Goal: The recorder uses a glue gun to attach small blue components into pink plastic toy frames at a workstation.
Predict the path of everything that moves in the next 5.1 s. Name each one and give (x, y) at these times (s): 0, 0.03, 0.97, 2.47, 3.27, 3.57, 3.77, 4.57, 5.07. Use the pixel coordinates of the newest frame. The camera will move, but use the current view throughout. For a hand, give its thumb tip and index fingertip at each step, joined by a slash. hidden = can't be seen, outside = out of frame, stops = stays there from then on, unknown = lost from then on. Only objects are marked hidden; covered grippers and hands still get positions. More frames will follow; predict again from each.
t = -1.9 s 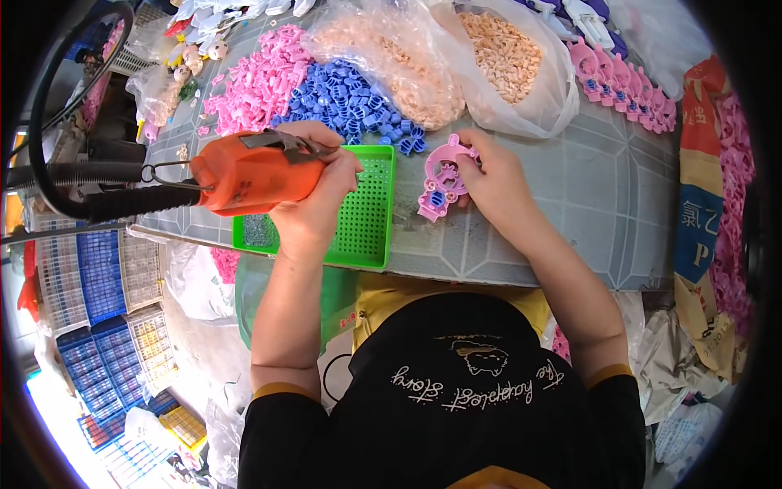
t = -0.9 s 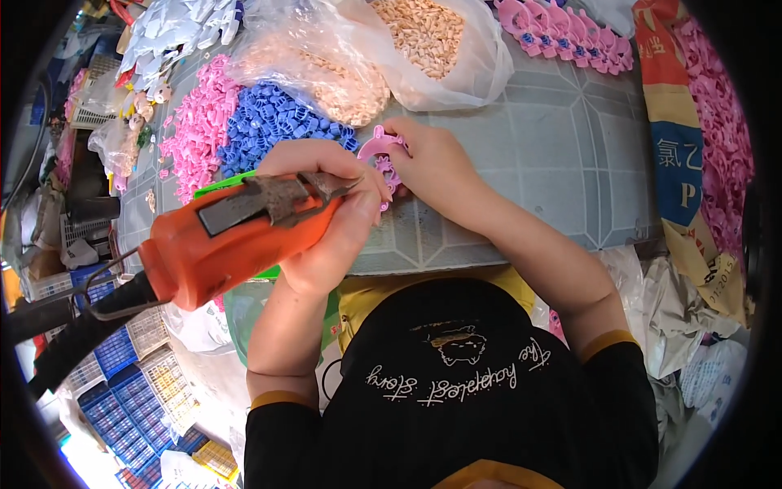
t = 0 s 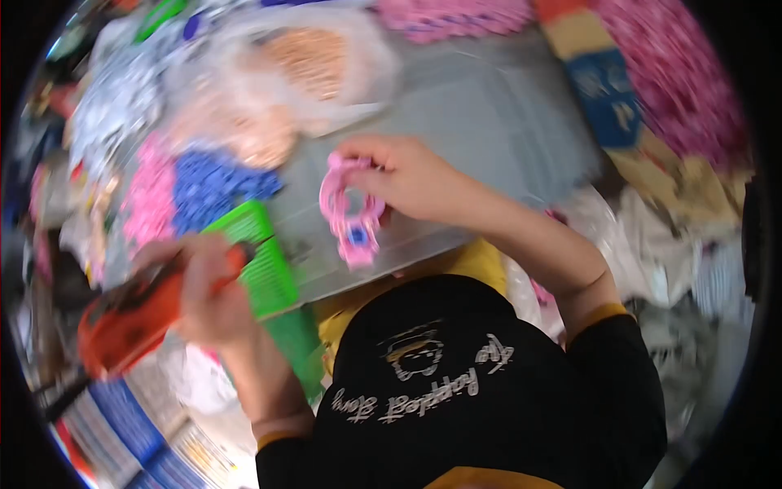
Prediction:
orange electric screwdriver: (153, 306) (146, 307) (156, 316) (162, 283) (152, 326) (166, 297) (177, 282) (169, 284) (182, 297)
pink toy frame with blue insert: (349, 208) (380, 225) hidden hidden hidden hidden hidden hidden hidden
pink toy frame with blue insert: (398, 15) (398, 15) (398, 15) (318, 191) (309, 198) stops
left hand: (203, 251)/(172, 227) (192, 264)/(167, 240) (198, 272)/(179, 260) (202, 245)/(180, 236) (207, 261)/(176, 242) (229, 245)/(198, 224) (233, 234)/(205, 222) (221, 242)/(195, 231) (234, 246)/(205, 240)
right hand: (359, 177)/(346, 168) (383, 196)/(366, 185) (524, 256)/(528, 259) (302, 172)/(299, 160) (301, 178)/(296, 164) stops

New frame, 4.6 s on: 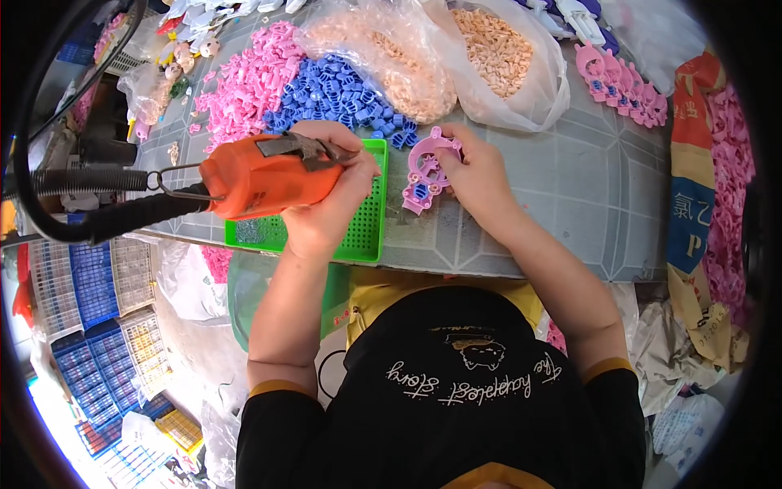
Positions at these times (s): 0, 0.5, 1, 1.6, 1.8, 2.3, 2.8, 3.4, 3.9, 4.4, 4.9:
orange electric screwdriver: (271, 175) (281, 197) (269, 187) (234, 235) (292, 230) (338, 176) (259, 199) (279, 160) (265, 193) (247, 214) (247, 171)
pink toy frame with blue insert: (428, 170) (427, 169) (428, 170) (426, 172) (428, 166) (435, 157) (461, 185) hidden hidden hidden hidden
pink toy frame with blue insert: (591, 71) (591, 71) (591, 71) (591, 71) (591, 71) (591, 71) (591, 71) (591, 71) (591, 71) (591, 71) (606, 101)
left hand: (358, 165)/(342, 138) (370, 176)/(350, 153) (354, 166)/(335, 139) (354, 182)/(332, 150) (426, 203)/(412, 167) (445, 179)/(435, 159) (363, 183)/(345, 129) (320, 150)/(313, 121) (347, 171)/(321, 145) (334, 180)/(303, 151) (320, 156)/(304, 137)
right hand: (438, 149)/(438, 135) (439, 150)/(437, 134) (440, 148)/(438, 135) (442, 148)/(440, 131) (440, 150)/(439, 133) (440, 152)/(439, 135) (481, 157)/(474, 146) (582, 308)/(585, 305) (563, 331)/(562, 334) (592, 46)/(600, 42) (628, 96)/(628, 80)

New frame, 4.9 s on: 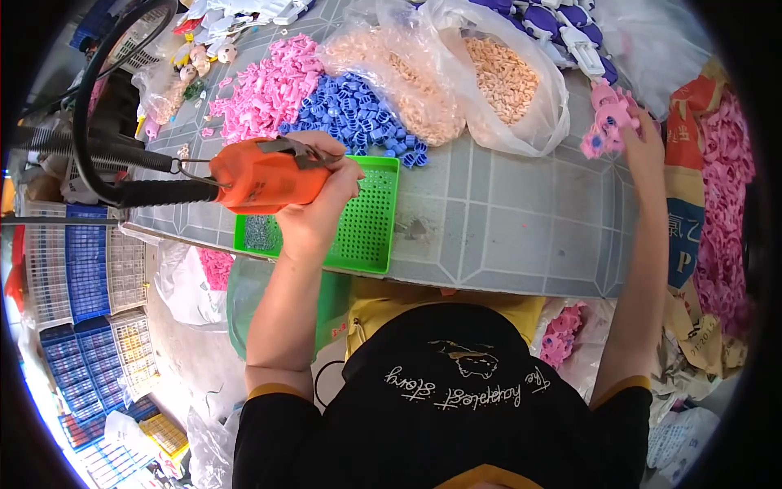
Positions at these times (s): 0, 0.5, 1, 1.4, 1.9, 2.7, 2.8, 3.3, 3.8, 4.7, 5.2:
orange electric screwdriver: (271, 175) (274, 174) (295, 209) (339, 191) (358, 148) (290, 160) (283, 170) (353, 197) (377, 184) (275, 202) (314, 180)
pink toy frame with blue insert: (605, 128) (456, 190) (440, 190) (440, 192) (441, 189) (443, 189) (443, 189) (442, 186) (448, 182) (554, 330) hidden
left hand: (343, 167)/(329, 147) (349, 165)/(334, 141) (407, 196)/(390, 158) (434, 190)/(423, 151) (430, 162)/(429, 135) (367, 160)/(356, 135) (366, 161)/(354, 135) (464, 202)/(453, 157) (465, 193)/(461, 166) (343, 186)/(341, 137) (371, 179)/(360, 152)
right hand: (625, 123)/(626, 108) (469, 170)/(465, 157) (454, 169)/(454, 156) (455, 171)/(457, 156) (454, 167)/(455, 153) (456, 168)/(453, 159) (455, 168)/(454, 159) (455, 167)/(454, 157) (457, 167)/(456, 158) (563, 303)/(554, 290) (543, 327)/(550, 321)

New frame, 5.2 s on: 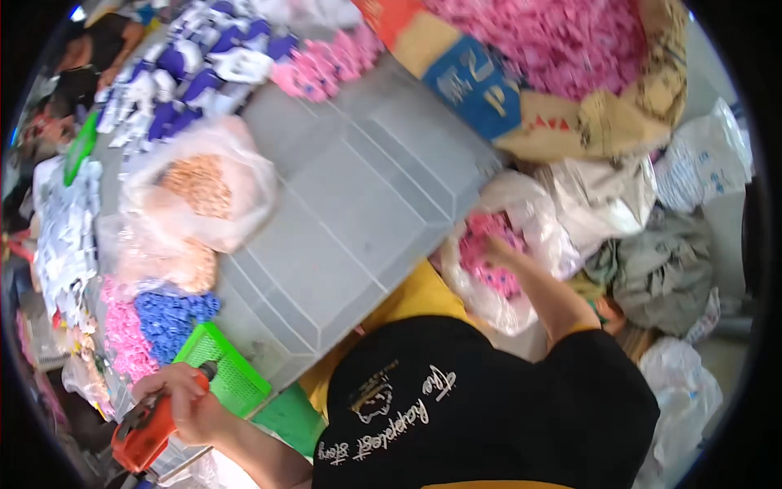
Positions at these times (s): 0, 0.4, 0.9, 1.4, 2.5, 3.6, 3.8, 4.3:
orange electric screwdriver: (155, 422) (175, 421) (184, 434) (175, 425) (185, 436) (174, 413) (176, 408) (163, 404)
pink toy frame with blue insert: (297, 78) (297, 78) (297, 78) (297, 78) (271, 117) (241, 300) (239, 302) (247, 306)
stack of pink toy frames: (345, 56) (345, 56) (343, 64) (315, 126) (303, 139) stops
left hand: (172, 393)/(158, 383) (190, 386)/(169, 379) (191, 404)/(172, 397) (185, 393)/(164, 384) (190, 406)/(168, 400) (192, 372)/(163, 371) (191, 370)/(162, 360) (174, 374)/(155, 369)
right hand: (473, 256)/(474, 245) (410, 252)/(399, 244) (306, 55)/(331, 32) (297, 127)/(309, 111) (247, 112)/(262, 99) (268, 308)/(218, 266) (265, 311)/(221, 278) (243, 292)/(224, 256)

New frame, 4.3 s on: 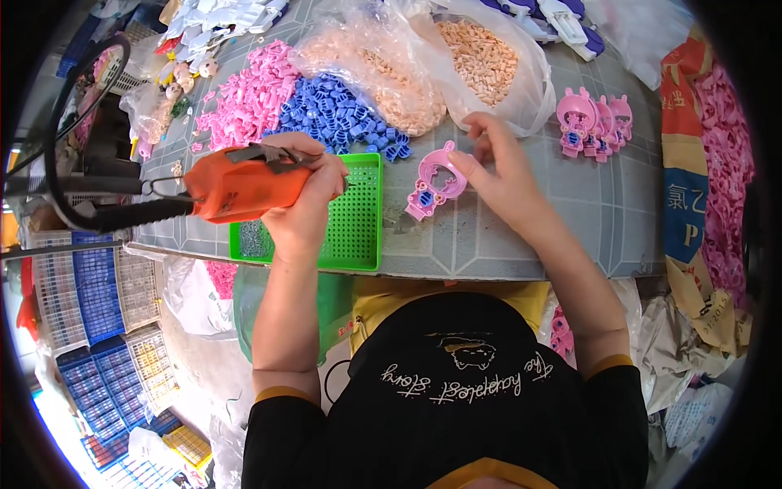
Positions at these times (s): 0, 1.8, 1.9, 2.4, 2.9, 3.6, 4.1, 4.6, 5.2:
orange electric screwdriver: (250, 182) (304, 198) (307, 196) (330, 151) (241, 191) (283, 304) stops
pink toy frame with blue insert: (436, 181) (441, 182) (441, 182) (438, 182) (436, 183) (509, 192) (540, 153) (545, 165) (538, 185)
left hand: (324, 166)/(308, 142) (410, 180)/(389, 155) (411, 179)/(391, 152) (410, 159)/(400, 131) (344, 166)/(317, 139) (475, 171)/(475, 149) (476, 130)/(471, 126) (442, 177)/(442, 160) (506, 173)/(523, 170)
right hand: (450, 168)/(462, 127) (445, 158)/(451, 144) (444, 158)/(451, 144) (441, 159)/(450, 145) (440, 162)/(447, 147) (485, 165)/(488, 123) (538, 184)/(529, 156) (549, 189)/(541, 158) (520, 198)/(503, 162)

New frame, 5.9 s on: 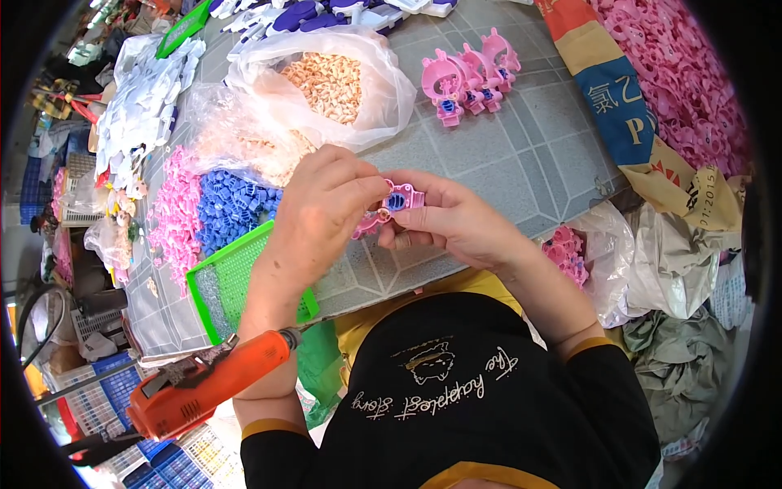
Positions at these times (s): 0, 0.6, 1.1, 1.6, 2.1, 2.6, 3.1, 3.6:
pink toy frame with blue insert: (385, 202) (420, 162) (415, 197) (411, 211) (406, 208) (400, 203) (348, 214) (337, 219)
small pink plastic piece: (365, 225) (365, 225) (326, 168) (383, 206) (399, 222) hidden hidden hidden
left hand: (371, 196)/(379, 183) (354, 197)/(351, 181) (331, 179)/(325, 167) (388, 216)/(370, 199) (401, 224)/(404, 203) (395, 234)/(399, 211) (321, 201)/(320, 188) (266, 198)/(267, 182)
right hand: (398, 211)/(373, 182) (441, 160)/(427, 143) (440, 200)/(423, 180) (430, 226)/(440, 220) (429, 229)/(431, 221) (419, 229)/(421, 216) (368, 236)/(373, 224) (325, 199)/(337, 163)

